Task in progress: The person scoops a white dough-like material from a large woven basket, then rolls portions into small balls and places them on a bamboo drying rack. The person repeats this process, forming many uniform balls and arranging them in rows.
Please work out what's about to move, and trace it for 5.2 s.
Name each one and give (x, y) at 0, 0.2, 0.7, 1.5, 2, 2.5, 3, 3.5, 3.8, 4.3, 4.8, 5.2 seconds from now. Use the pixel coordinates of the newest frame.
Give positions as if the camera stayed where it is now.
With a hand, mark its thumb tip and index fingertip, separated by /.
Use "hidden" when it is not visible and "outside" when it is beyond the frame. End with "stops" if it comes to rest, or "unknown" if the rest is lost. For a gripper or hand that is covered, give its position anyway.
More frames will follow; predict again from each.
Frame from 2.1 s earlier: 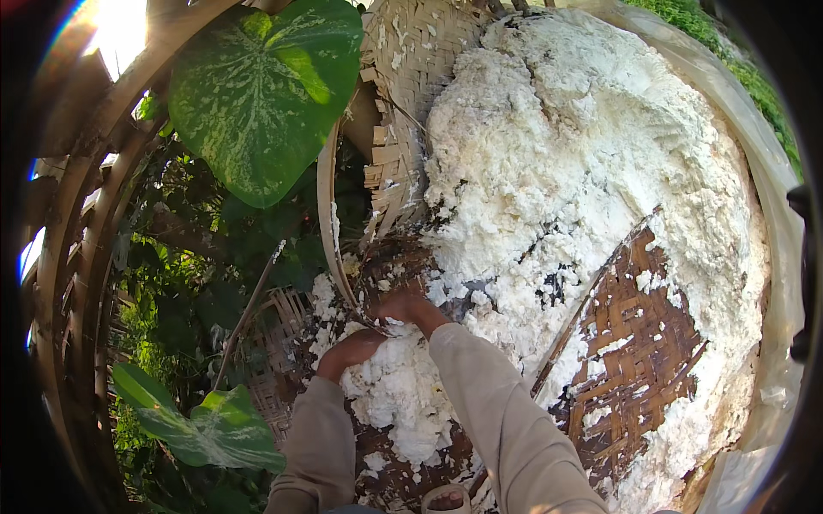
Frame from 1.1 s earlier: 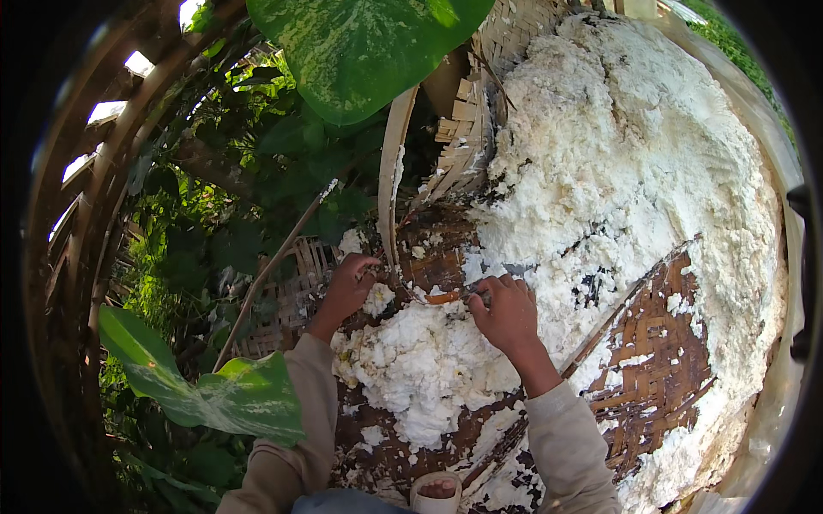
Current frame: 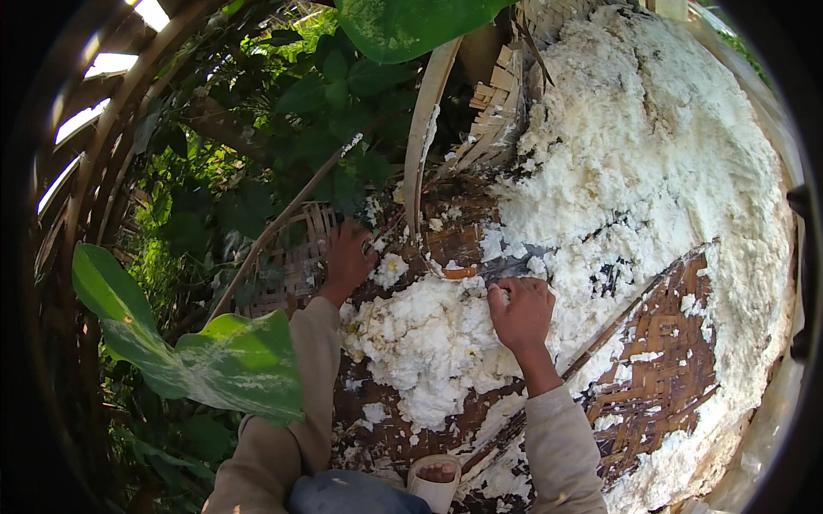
white dough lump with yellowish flecks: (428, 344) (428, 344) (428, 344) (430, 344) (426, 347) (430, 343) (424, 351) (419, 358) (436, 371) (431, 373) (391, 382) (389, 390)
left hand: (369, 251)/(366, 234) (346, 230)/(342, 219) (330, 224)/(317, 209) (401, 275)/(406, 279) (319, 269)/(341, 264) (338, 307)/(368, 293) (325, 279)/(339, 266) (379, 273)/(405, 276) (385, 332)/(389, 303) (476, 308)/(448, 311) (388, 400)/(393, 371) (398, 333)/(386, 329)
right hand: (493, 289)/(502, 287) (494, 288)/(503, 287) (496, 289)/(504, 288) (463, 303)/(484, 293) (516, 305)/(525, 284) (477, 319)/(492, 290) (430, 319)/(456, 279) (394, 335)/(419, 280) (383, 382)/(391, 327) (467, 356)/(479, 335) (370, 432)/(400, 389) (385, 454)/(430, 413)

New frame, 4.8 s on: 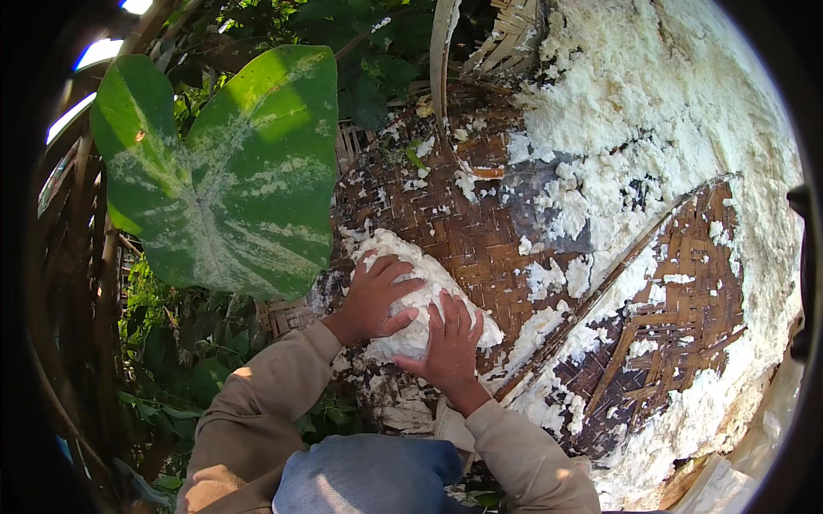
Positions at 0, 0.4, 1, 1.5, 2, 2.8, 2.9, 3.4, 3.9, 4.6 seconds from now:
white dough lump with yellowish flecks: (419, 296) (416, 308) (418, 314) (418, 322) (418, 315) (530, 256) (538, 254) (542, 249) (535, 248) (530, 265)
left hand: (416, 315)/(421, 285) (424, 248)/(411, 248) (443, 254)/(430, 254) (409, 258)/(400, 258) (398, 252)/(410, 270) (489, 256)/(474, 205) (507, 261)/(491, 209) (523, 209)/(519, 175) (545, 245)/(537, 206) (590, 264)/(570, 240)
right hand: (396, 355)/(428, 303) (411, 382)/(461, 330) (430, 325)/(463, 284) (499, 332)/(462, 381) (480, 337)/(427, 336) (561, 339)/(537, 326) (540, 335)/(578, 318) (560, 242)/(594, 229) (569, 222)/(586, 207) (577, 303)/(516, 299)

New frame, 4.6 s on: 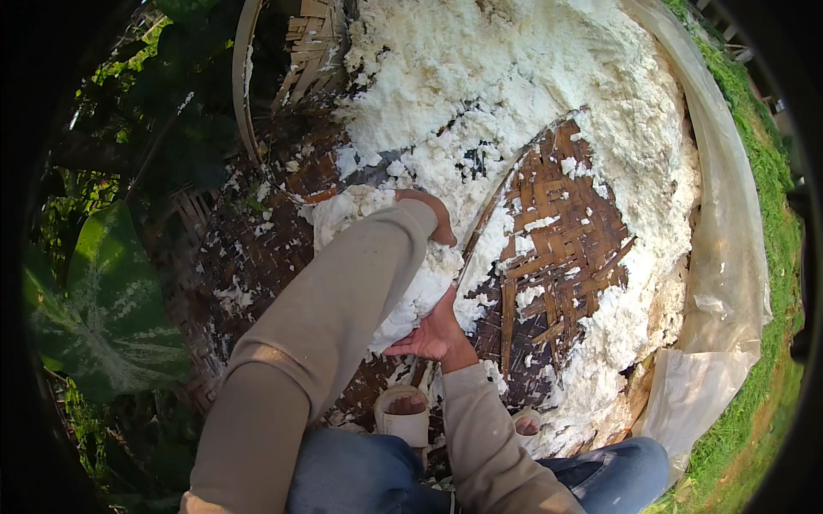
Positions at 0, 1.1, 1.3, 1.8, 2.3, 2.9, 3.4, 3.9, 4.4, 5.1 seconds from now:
white dough lump with yellowish flecks: (392, 263) (332, 297) (330, 300) (353, 342) (695, 404) hidden hidden hidden hidden hidden
large cream-white dough lump: hidden hidden hidden hidden hidden hidden hidden hidden (656, 150) (633, 164)
left hand: (448, 242)/(424, 227) (312, 220)/(312, 239) (308, 229)/(314, 241) (320, 295)/(329, 283) unknown
right hand: (450, 280)/(394, 298) (391, 305)/(352, 328) (393, 301)/(350, 316) (409, 305)/(368, 303) (628, 358)/(540, 334) unknown

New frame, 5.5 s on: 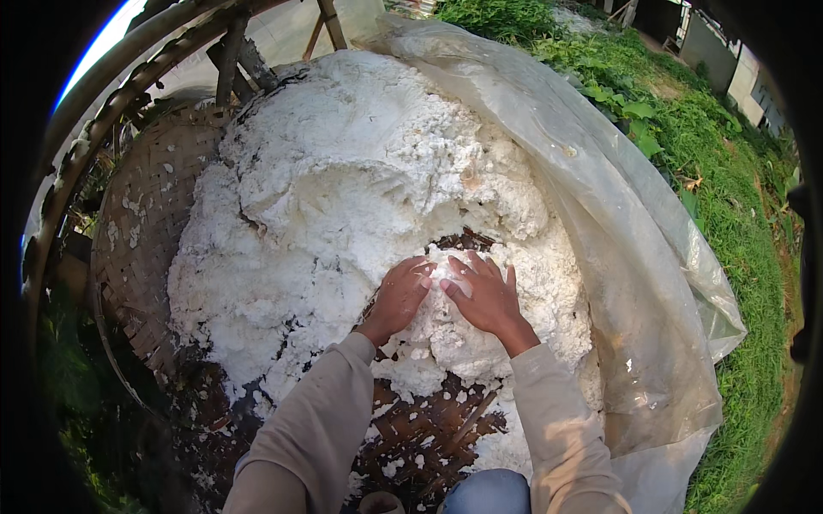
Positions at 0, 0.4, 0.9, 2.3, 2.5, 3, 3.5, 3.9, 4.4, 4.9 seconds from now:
large cream-white dough lump: (450, 319) (459, 317) (465, 320) (435, 394) (433, 394) (437, 424) (442, 421) (497, 437) (469, 428) (463, 420)
left hand: (427, 276)/(429, 261) (409, 262)/(429, 260) (471, 254)/(471, 270) (356, 352)/(378, 347) (353, 367)/(378, 354) (353, 388)/(377, 371) (363, 389)/(394, 376) (434, 426)/(444, 394) (385, 405)/(421, 386) (296, 392)/(361, 362)
right hand: (446, 281)/(456, 260) (531, 301)/(506, 283) (504, 261)/(479, 269) (518, 366)/(489, 353) (500, 375)/(481, 367) (527, 406)/(510, 384) (521, 412)/(491, 415) (548, 424)/(516, 418) (531, 400)/(500, 392) (625, 347)/(537, 346)

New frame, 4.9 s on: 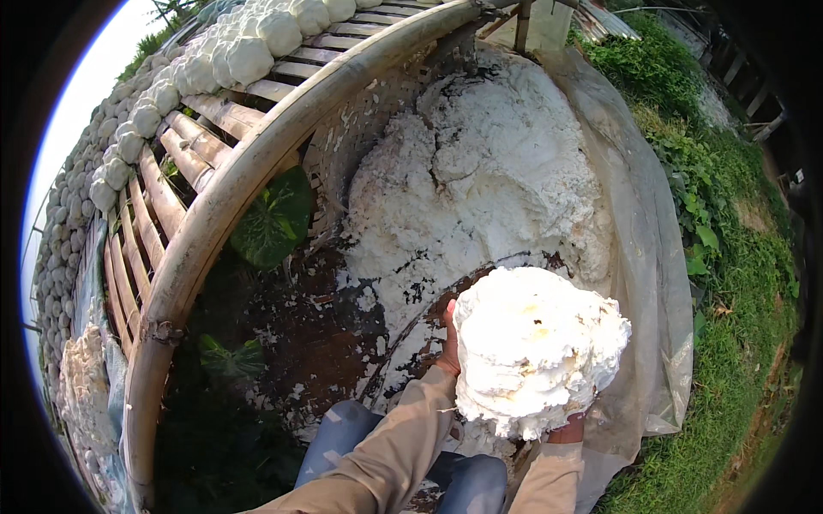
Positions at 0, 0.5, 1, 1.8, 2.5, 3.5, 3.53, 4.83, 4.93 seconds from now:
large cream-white dough lump: (536, 350) hidden (119, 391) (76, 349) hidden hidden hidden hidden hidden
large bright white dough lump: hidden hidden hidden hidden (385, 197) (398, 223) (397, 223) (399, 241) (400, 243)

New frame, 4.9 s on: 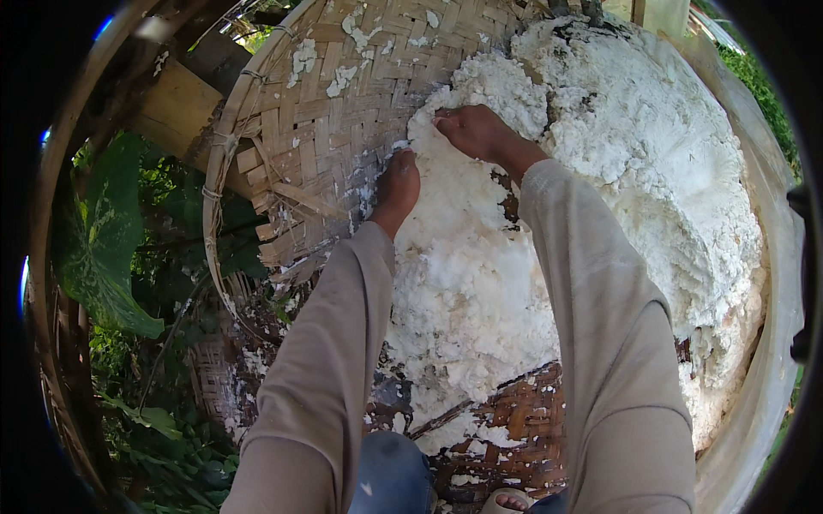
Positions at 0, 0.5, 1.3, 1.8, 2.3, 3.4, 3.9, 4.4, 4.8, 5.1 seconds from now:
large bright white dough lump: (460, 276) (454, 283) (471, 294) (477, 317) (465, 341) (461, 325) (479, 318) (420, 365) (407, 365) (419, 370)
left hand: (403, 154)/(407, 158) (420, 163)/(422, 170) (453, 207)/(449, 206) (457, 226)/(467, 232) (389, 319)/(394, 271) (400, 321)/(394, 283) (466, 214)/(462, 212) (367, 262)/(405, 263) (366, 300)/(394, 292) (369, 285)/(401, 289)
right hand: (438, 121)/(447, 130) (441, 170)/(443, 174) (486, 223)/(485, 204) (483, 256)/(502, 234) (503, 282)/(522, 244) (442, 369)/(495, 345) (571, 293)/(564, 276) (472, 364)/(499, 297) (398, 375)/(464, 300) (437, 372)/(484, 326)

